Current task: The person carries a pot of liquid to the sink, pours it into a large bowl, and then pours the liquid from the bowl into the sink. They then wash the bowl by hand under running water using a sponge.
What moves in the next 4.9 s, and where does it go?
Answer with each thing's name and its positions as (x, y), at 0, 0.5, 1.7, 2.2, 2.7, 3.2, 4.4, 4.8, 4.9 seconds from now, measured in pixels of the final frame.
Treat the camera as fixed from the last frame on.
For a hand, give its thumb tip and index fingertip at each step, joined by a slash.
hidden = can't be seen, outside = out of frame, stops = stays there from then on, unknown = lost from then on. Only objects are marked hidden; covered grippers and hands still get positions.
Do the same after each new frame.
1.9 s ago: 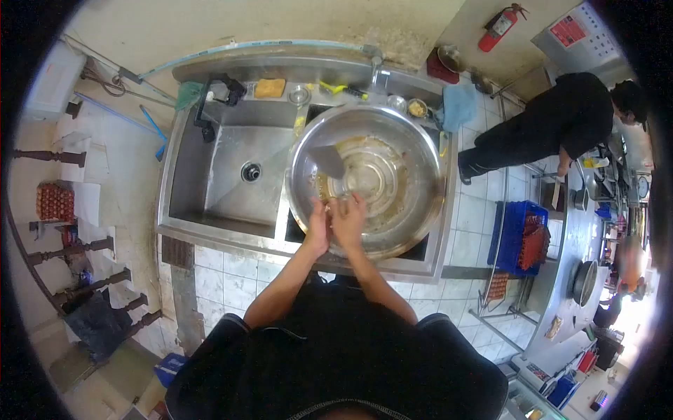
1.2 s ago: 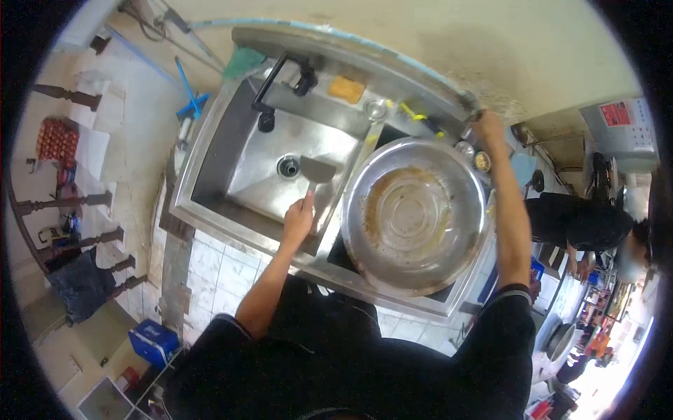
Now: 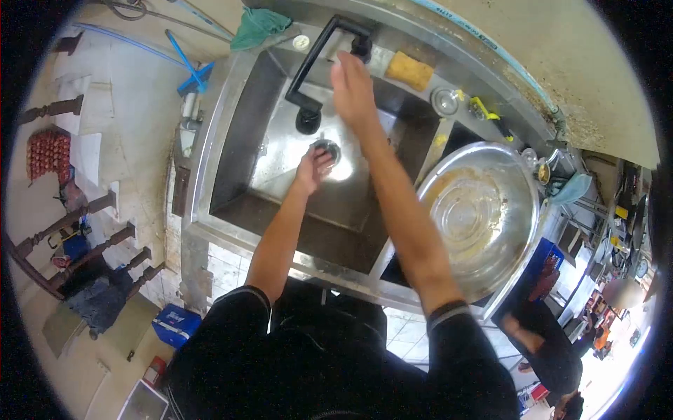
left hand: (311, 145)/(324, 150) (306, 146)/(320, 147) (294, 142)/(296, 135) (305, 160)/(305, 153) (174, 188)/(185, 174) (350, 274)/(343, 274) (482, 395)/(482, 390) (531, 347)/(533, 342) (542, 343)/(543, 339)
right hand: (336, 65)/(340, 54) (319, 151)/(311, 154) (337, 91)/(344, 82) (328, 82)/(331, 84) (516, 115)/(450, 166) (414, 364)/(415, 364) (441, 375)/(437, 371) (478, 382)/(477, 380) (502, 391)/(500, 388)

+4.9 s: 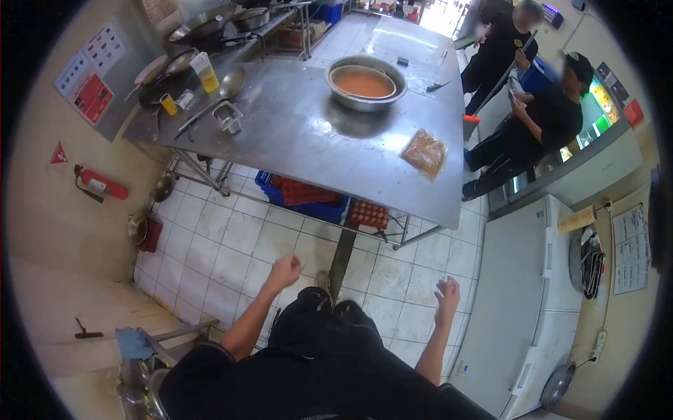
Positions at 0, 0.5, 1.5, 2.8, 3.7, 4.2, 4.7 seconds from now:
small metal pot with two handles: (363, 83) (363, 83) (353, 104) (249, 310) outside outside outside
deep metal bowl: (366, 85) (366, 85) (357, 109) (252, 295) outside outside outside
left hand: (304, 265)/(298, 263) (348, 103)/(343, 107) (341, 119)/(337, 120) (254, 367)/(254, 368) outside outside outside
right hand: (445, 288)/(443, 284) (423, 201)/(422, 202) (386, 80)/(388, 87) (242, 246)/(250, 238) outside/(203, 413) outside outside

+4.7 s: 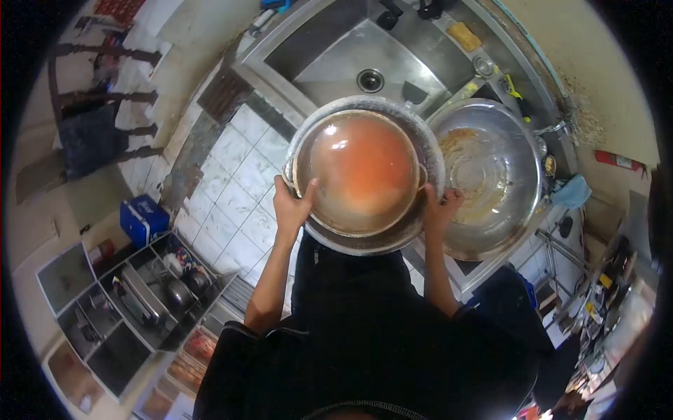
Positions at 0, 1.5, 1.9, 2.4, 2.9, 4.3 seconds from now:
small metal pot with two handles: (357, 173) (366, 145) (455, 142) (496, 200) (484, 189) (377, 176)
deep metal bowl: (364, 176) (342, 202) (361, 173) (367, 164) (368, 164) (372, 176)
left hand: (313, 181)/(295, 180) (290, 129)/(295, 133) (292, 130)/(297, 134) (291, 129)/(296, 132) (293, 130)/(294, 134) (316, 153)/(296, 145)
right hand: (428, 188)/(441, 193) (435, 173)/(439, 167) (513, 229)/(520, 225) (483, 242)/(485, 240) (485, 229)/(488, 230) (437, 161)/(453, 151)

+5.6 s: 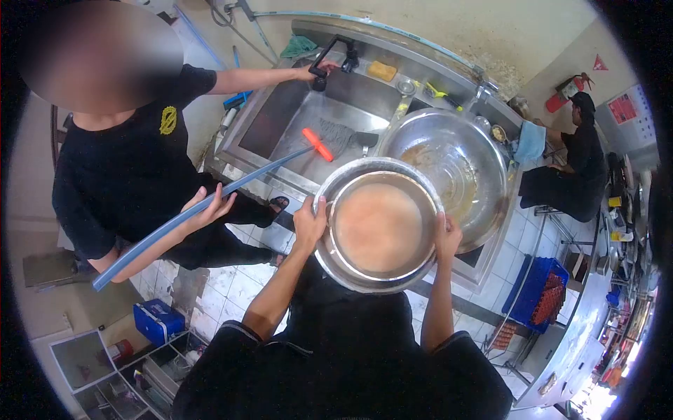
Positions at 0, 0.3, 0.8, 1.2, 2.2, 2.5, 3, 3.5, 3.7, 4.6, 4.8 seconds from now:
right hand: (441, 213)/(443, 215) (443, 214)/(448, 215) (442, 202)/(451, 199) (443, 202)/(447, 199) (448, 198)/(449, 199) stops

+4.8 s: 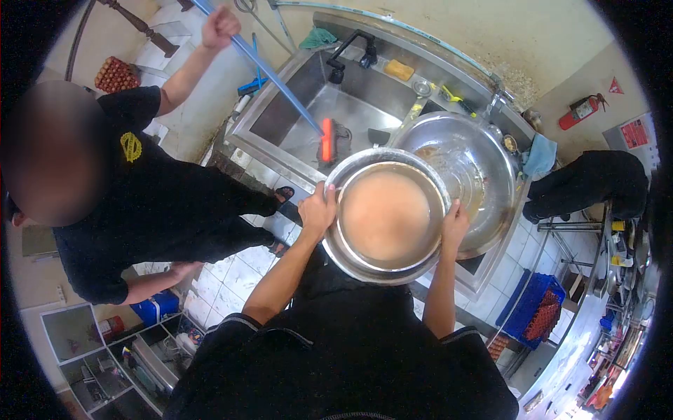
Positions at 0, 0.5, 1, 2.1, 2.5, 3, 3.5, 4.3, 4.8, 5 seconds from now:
left hand: (332, 188)/(325, 184) (332, 188)/(325, 187) (334, 187)/(325, 187) (335, 189)/(321, 185) (350, 201)/(333, 178) (347, 196)/(333, 173) (346, 195)/(332, 176) (345, 189)/(330, 169) stops
right hand: (456, 202)/(455, 203) (456, 201)/(456, 201) (457, 201)/(456, 202) (458, 201)/(454, 204) (456, 198)/(452, 203) (458, 203)/(451, 202) (442, 203)/(444, 195) (457, 192)/(452, 199) stops

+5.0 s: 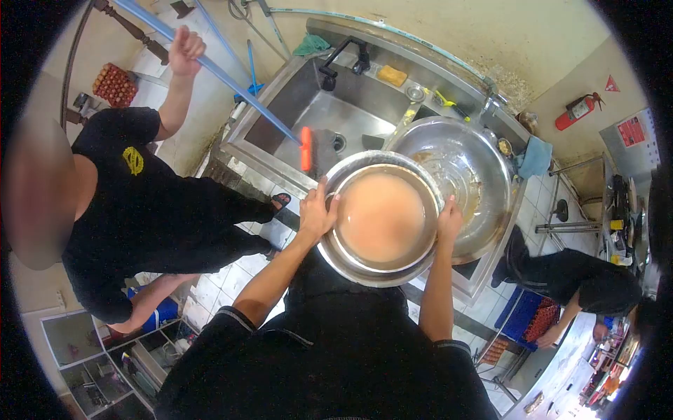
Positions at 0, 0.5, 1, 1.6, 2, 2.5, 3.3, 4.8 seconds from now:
left hand: (337, 198)/(323, 178) (336, 198)/(322, 178) (336, 198)/(322, 177) (337, 197)/(323, 177) (338, 195)/(322, 178) (340, 195)/(321, 180) (338, 195)/(318, 181) (341, 168)/(333, 169)
right hand: (451, 198)/(446, 204) (451, 197)/(446, 204) (450, 197)/(446, 203) (450, 198)/(447, 202) (451, 198)/(449, 201) (450, 195)/(446, 203) (449, 196)/(448, 201) (441, 225)/(448, 226)

